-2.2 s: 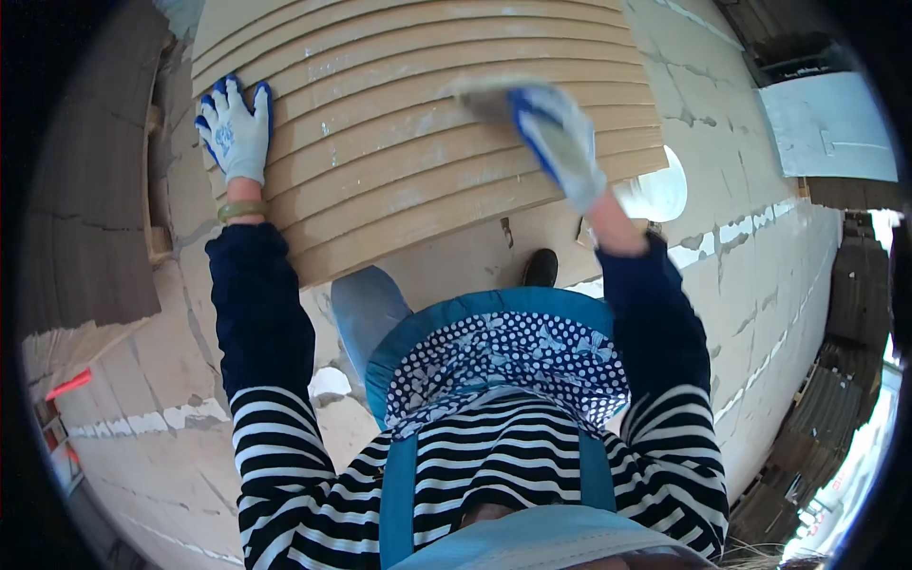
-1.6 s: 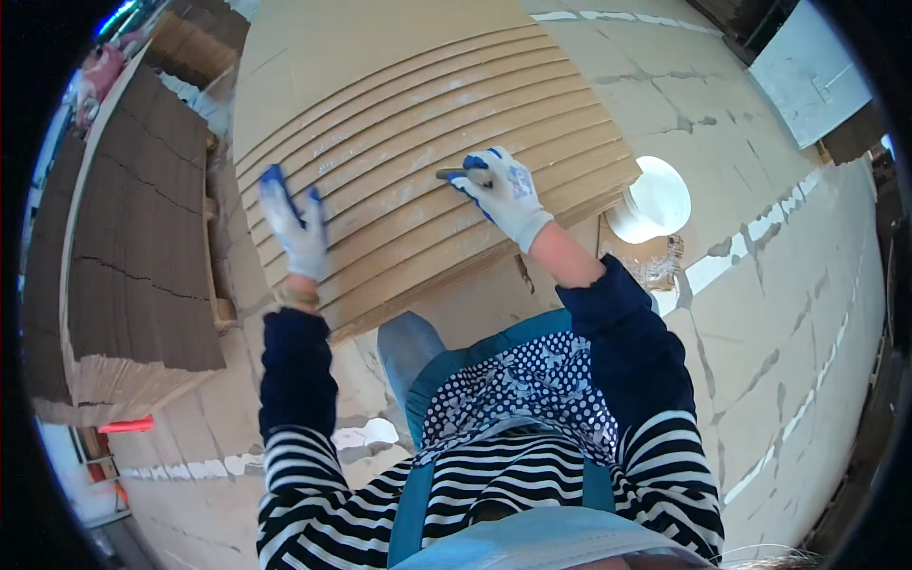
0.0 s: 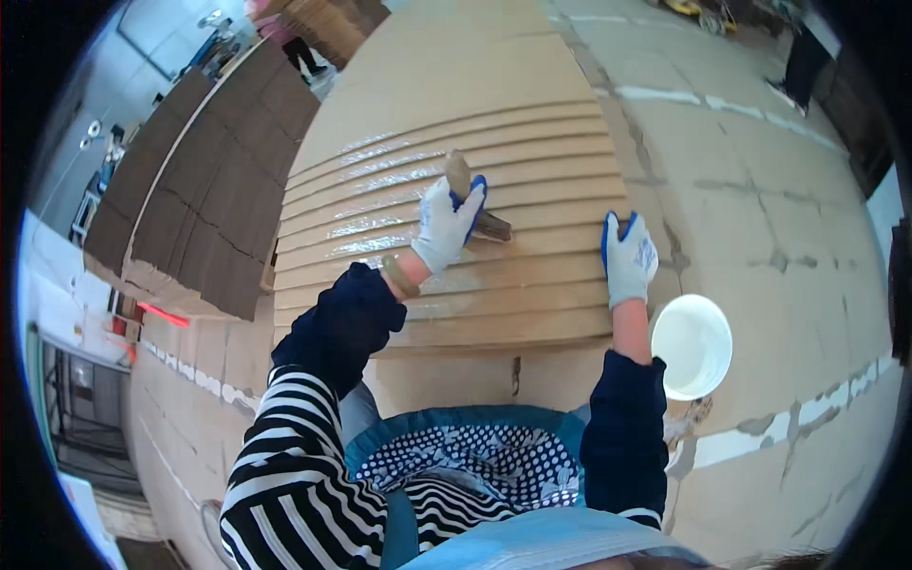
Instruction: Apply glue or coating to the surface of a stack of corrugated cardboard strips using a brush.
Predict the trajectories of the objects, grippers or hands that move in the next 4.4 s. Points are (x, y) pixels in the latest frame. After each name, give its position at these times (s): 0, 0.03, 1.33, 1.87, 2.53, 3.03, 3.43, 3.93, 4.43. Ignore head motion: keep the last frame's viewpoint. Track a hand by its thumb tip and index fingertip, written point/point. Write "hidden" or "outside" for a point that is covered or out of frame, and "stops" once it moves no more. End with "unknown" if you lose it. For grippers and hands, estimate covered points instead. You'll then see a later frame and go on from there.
wooden-handled glue brush: (475, 209) (470, 197) (464, 109) (509, 263) (501, 338) (440, 272) (453, 125) (483, 248) (495, 236)
left hand: (481, 183)/(470, 188) (477, 171)/(467, 177) (463, 82)/(454, 93) (503, 253)/(491, 257) (498, 317)/(488, 317) (444, 269)/(449, 258) (445, 104)/(441, 110) (485, 220)/(472, 221) (498, 229)/(485, 232)

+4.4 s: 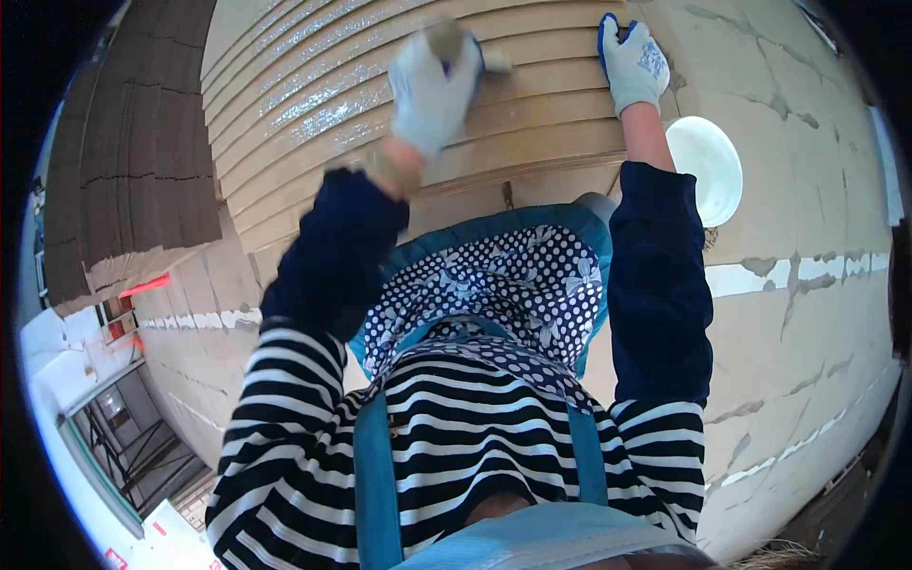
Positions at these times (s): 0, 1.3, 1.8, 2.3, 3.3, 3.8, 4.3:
wooden-handled glue brush: (470, 54) (394, 137) (311, 64) outside (505, 214) (418, 229) (394, 204)
left hand: (474, 45)/(457, 52) (393, 146)/(396, 149) (325, 65)/(327, 72) outside (491, 186)/(483, 181) (408, 207)/(399, 207) (394, 174)/(388, 169)
right hand: (605, 18)/(625, 34) (608, 16)/(632, 31) (609, 17)/(630, 32) (611, 23)/(633, 37) (607, 18)/(627, 35) (614, 18)/(638, 34) (629, 22)/(653, 15)

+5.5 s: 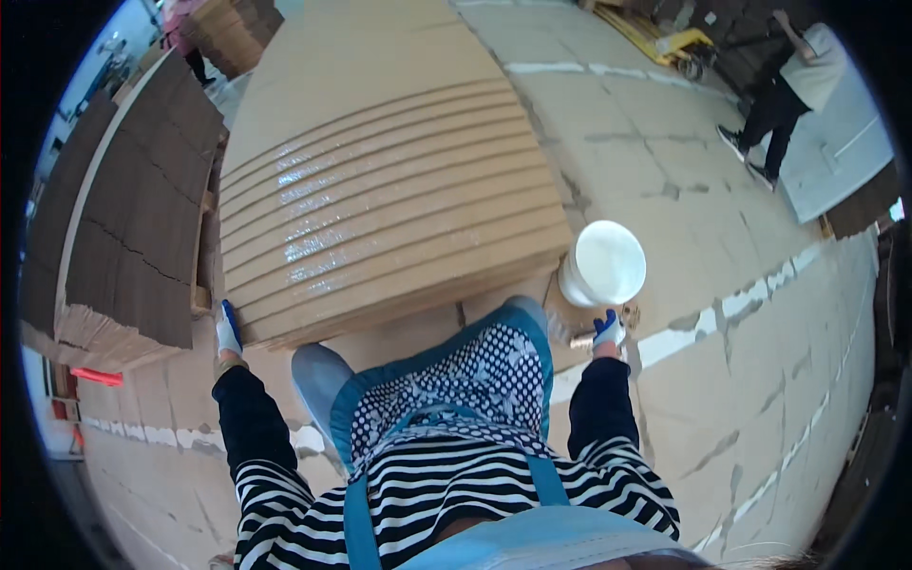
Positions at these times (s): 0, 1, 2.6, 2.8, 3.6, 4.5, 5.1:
fanned stack of cardboard sheets: (378, 135) (366, 148) (354, 96) stops
large slotted cardboard sheet: hidden hidden hidden hidden (56, 194) (81, 178) (115, 128)
left hand: (223, 299)/(227, 301) (228, 292)/(236, 303) (161, 231)/(178, 237) (185, 384)/(194, 397) (83, 302)/(69, 299) (59, 221)/(55, 215) (115, 112)/(102, 108)
right hand: (613, 310)/(613, 309) (575, 206)/(570, 213) (459, 235)/(459, 257) (476, 275)/(467, 290) (615, 275)/(606, 302) (525, 300)/(530, 317) (515, 321)/(513, 338)

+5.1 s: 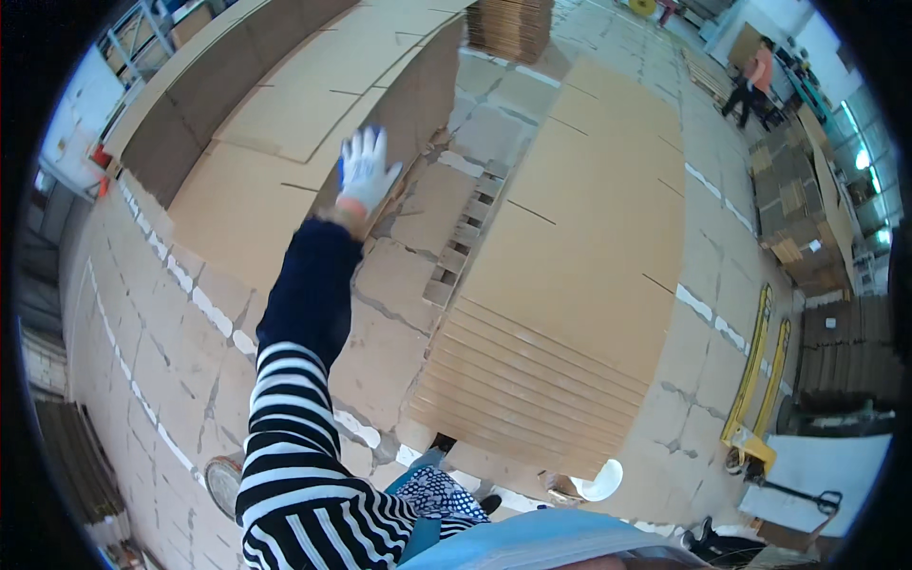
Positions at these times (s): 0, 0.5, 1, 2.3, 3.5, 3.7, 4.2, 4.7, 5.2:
fanned stack of cardboard sheets: (577, 271) (577, 271) (577, 271) (577, 271) (577, 271) (577, 271) (545, 347) (541, 347) (528, 366)
left hand: (400, 162)/(382, 128) (258, 277)/(243, 253) (361, 362)/(339, 336) (404, 443)/(401, 448) (399, 408)/(384, 399) (398, 379)/(388, 374) (404, 381)/(394, 376) (410, 376)/(401, 369) (397, 384)/(391, 392)
right hand: (545, 504)/(538, 504) (532, 519)/(527, 522) (526, 520)/(520, 521) (525, 518)/(516, 519) (542, 497)/(547, 494) (591, 466)/(602, 467) (598, 451)/(607, 452) (606, 445)/(610, 445) (603, 452)/(604, 455)

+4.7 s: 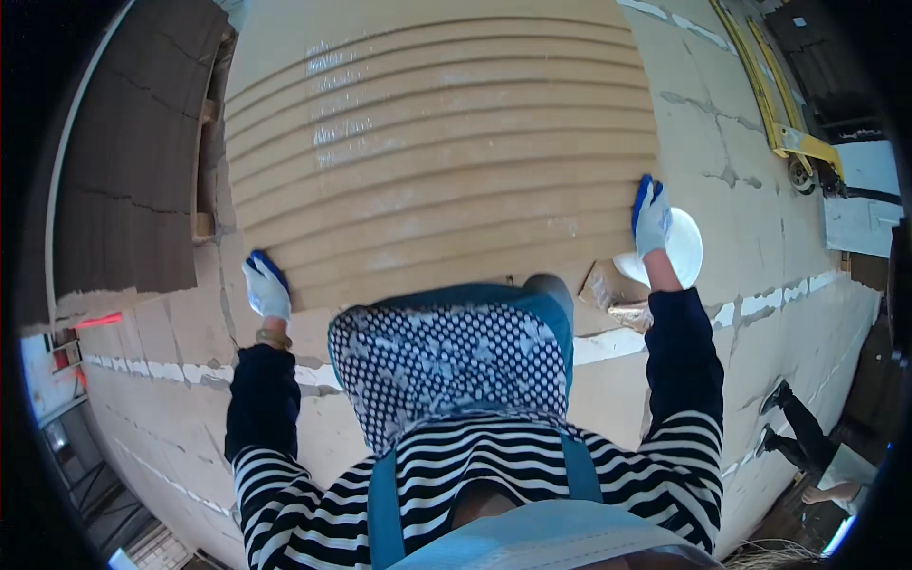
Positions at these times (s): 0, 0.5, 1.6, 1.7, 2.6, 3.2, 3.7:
fanned stack of cardboard sheets: (442, 100) (443, 165) (455, 179) (451, 183) (443, 172) (457, 189) (457, 189)
left hand: (259, 254)/(257, 255) (255, 278)/(266, 296) (242, 261)/(246, 266) (240, 262)/(245, 268) (252, 268)/(256, 295) (244, 300)/(231, 288) (234, 266)/(247, 283)
right hand: (648, 183)/(655, 186) (651, 198)/(656, 209) (664, 191)/(661, 192) (663, 189)/(661, 191) (672, 206)/(680, 229) (670, 218)/(663, 217) (662, 194)/(662, 198)

